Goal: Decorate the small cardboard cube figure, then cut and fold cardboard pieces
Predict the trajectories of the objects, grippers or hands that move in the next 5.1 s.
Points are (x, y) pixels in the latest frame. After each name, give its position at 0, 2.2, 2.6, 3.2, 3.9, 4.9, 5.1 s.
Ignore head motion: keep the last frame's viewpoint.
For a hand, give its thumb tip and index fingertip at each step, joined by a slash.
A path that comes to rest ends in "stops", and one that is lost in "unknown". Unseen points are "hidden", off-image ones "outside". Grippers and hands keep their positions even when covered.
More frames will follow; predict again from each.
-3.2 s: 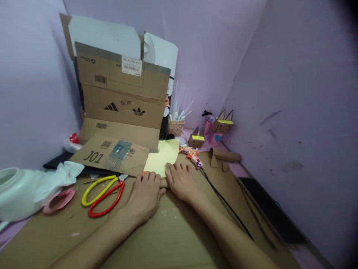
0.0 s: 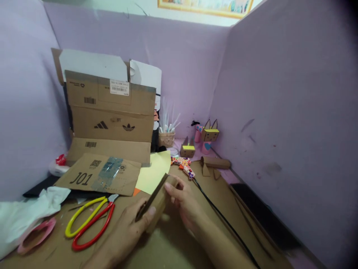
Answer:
brown cardboard strip: (158, 202) (144, 191) (156, 192) (165, 223) (167, 234) (166, 219) (165, 217)
right hand: (164, 185)/(165, 176) (175, 190)/(172, 182) (179, 173)/(177, 164) (182, 182)/(180, 167) (160, 205)/(157, 190) (189, 263)/(183, 262) (188, 268)/(176, 262)

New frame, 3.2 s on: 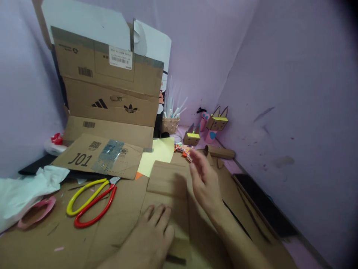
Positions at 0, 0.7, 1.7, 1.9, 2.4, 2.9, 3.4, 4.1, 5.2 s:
brown cardboard strip: (167, 205) (170, 217) (169, 203) (169, 201) (169, 197) (168, 192) (173, 200) (173, 192) (177, 207)
left hand: (168, 241)/(168, 230) outside/(171, 254) (164, 242)/(169, 247) (166, 244)/(170, 252) (171, 246)/(176, 243) (164, 234)/(169, 241) (159, 244)/(165, 245) (161, 224)/(170, 229) (151, 235)/(167, 234)
right hand: (189, 169)/(187, 154) (163, 190)/(160, 175) (192, 244)/(187, 243) (191, 249)/(179, 242) (182, 243)/(176, 240) (180, 228)/(179, 235) (181, 249)/(177, 242) (185, 223)/(183, 230) (205, 247)/(188, 235)

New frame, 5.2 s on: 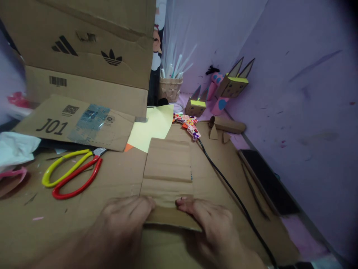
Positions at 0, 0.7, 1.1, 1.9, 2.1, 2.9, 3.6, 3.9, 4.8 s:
brown cardboard strip: (169, 183) (165, 192) (165, 200) (163, 203) (162, 201) (161, 210) stops
left hand: (135, 213)/(155, 212) (140, 220)/(153, 216) (137, 232)/(150, 222) (138, 236)/(152, 223) (138, 229)/(153, 220) (143, 236)/(147, 239) (142, 245)/(151, 231) (135, 229)/(153, 225) (136, 235)/(151, 227)
right hand: (197, 223)/(179, 212) (193, 232)/(179, 220) (190, 235)/(177, 214) (182, 224)/(174, 222) (183, 219)/(174, 219) (183, 231)/(175, 234) (183, 230)/(169, 218) (182, 223)/(172, 219) (181, 221)/(171, 219)

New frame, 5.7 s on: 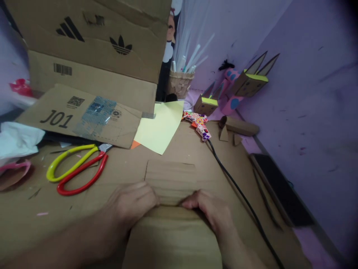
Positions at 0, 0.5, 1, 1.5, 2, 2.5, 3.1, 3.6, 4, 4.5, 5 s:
brown cardboard strip: (171, 218) (169, 227) (169, 224) (168, 227) (169, 227) (171, 232) (169, 230) (170, 226) (165, 228) (166, 228) (165, 231)
left hand: (151, 209)/(155, 212) (147, 250)/(157, 239) (147, 214)/(152, 220) (145, 224)/(157, 224) (150, 212)/(157, 215) (151, 221)/(157, 218) (140, 224)/(155, 222) (146, 198)/(150, 196) (145, 211)/(151, 215) (143, 220)/(157, 215) (142, 217)/(153, 217)
right hand: (191, 204)/(181, 210) (190, 231)/(181, 229) (190, 208)/(182, 216) (186, 225)/(178, 221) (196, 210)/(183, 216) (189, 229)/(182, 221) (188, 213)/(183, 220) (191, 201)/(187, 200) (186, 212)/(182, 221) (185, 206)/(176, 211) (182, 207)/(180, 217)

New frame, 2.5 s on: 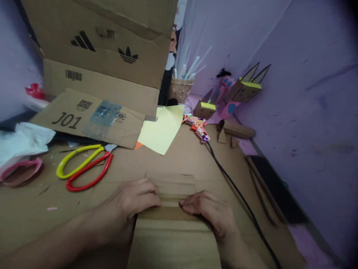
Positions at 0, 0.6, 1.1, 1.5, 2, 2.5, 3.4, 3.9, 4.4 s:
brown cardboard strip: (172, 227) (171, 225) (172, 220) (167, 221) (167, 219) (166, 224) (169, 222) (162, 208) (170, 203)
left hand: (154, 215)/(160, 212) (145, 215)/(158, 216) (150, 194)/(153, 193) (149, 206)/(154, 210) (147, 212)/(160, 209) (146, 211)/(156, 212) (151, 196)/(155, 195) (133, 161)/(147, 147) (127, 162)/(133, 146)
right hand: (189, 222)/(183, 214) (189, 208)/(184, 215) (191, 198)/(187, 197) (187, 206)/(183, 215) (186, 202)/(177, 206) (183, 202)/(181, 212) (187, 190)/(174, 191) (201, 182)/(182, 175) (183, 201)/(188, 170)

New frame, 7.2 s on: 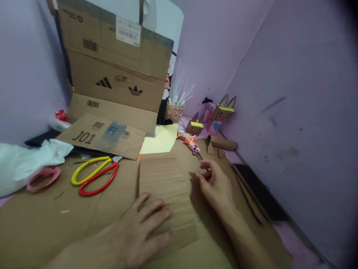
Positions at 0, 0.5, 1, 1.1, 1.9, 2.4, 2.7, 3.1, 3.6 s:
brown cardboard strip: (165, 198) (166, 201) (166, 198) (164, 195) (162, 187) (163, 189) (161, 189) (164, 205) (164, 204)
left hand: (148, 262)/(175, 236) outside/(174, 226) (157, 242)/(168, 224) (152, 234)/(165, 224) (132, 201)/(153, 193) (141, 214)/(158, 198) (145, 211)/(159, 197) (143, 229)/(152, 241) (148, 234)/(147, 246)
right hand: (198, 171)/(200, 168) (195, 189)/(184, 180) outside/(175, 212) (181, 242)/(174, 219) (175, 190)/(179, 194) (178, 195)/(180, 187) (174, 207)/(172, 188) (183, 236)/(183, 238) (177, 228)/(184, 238)

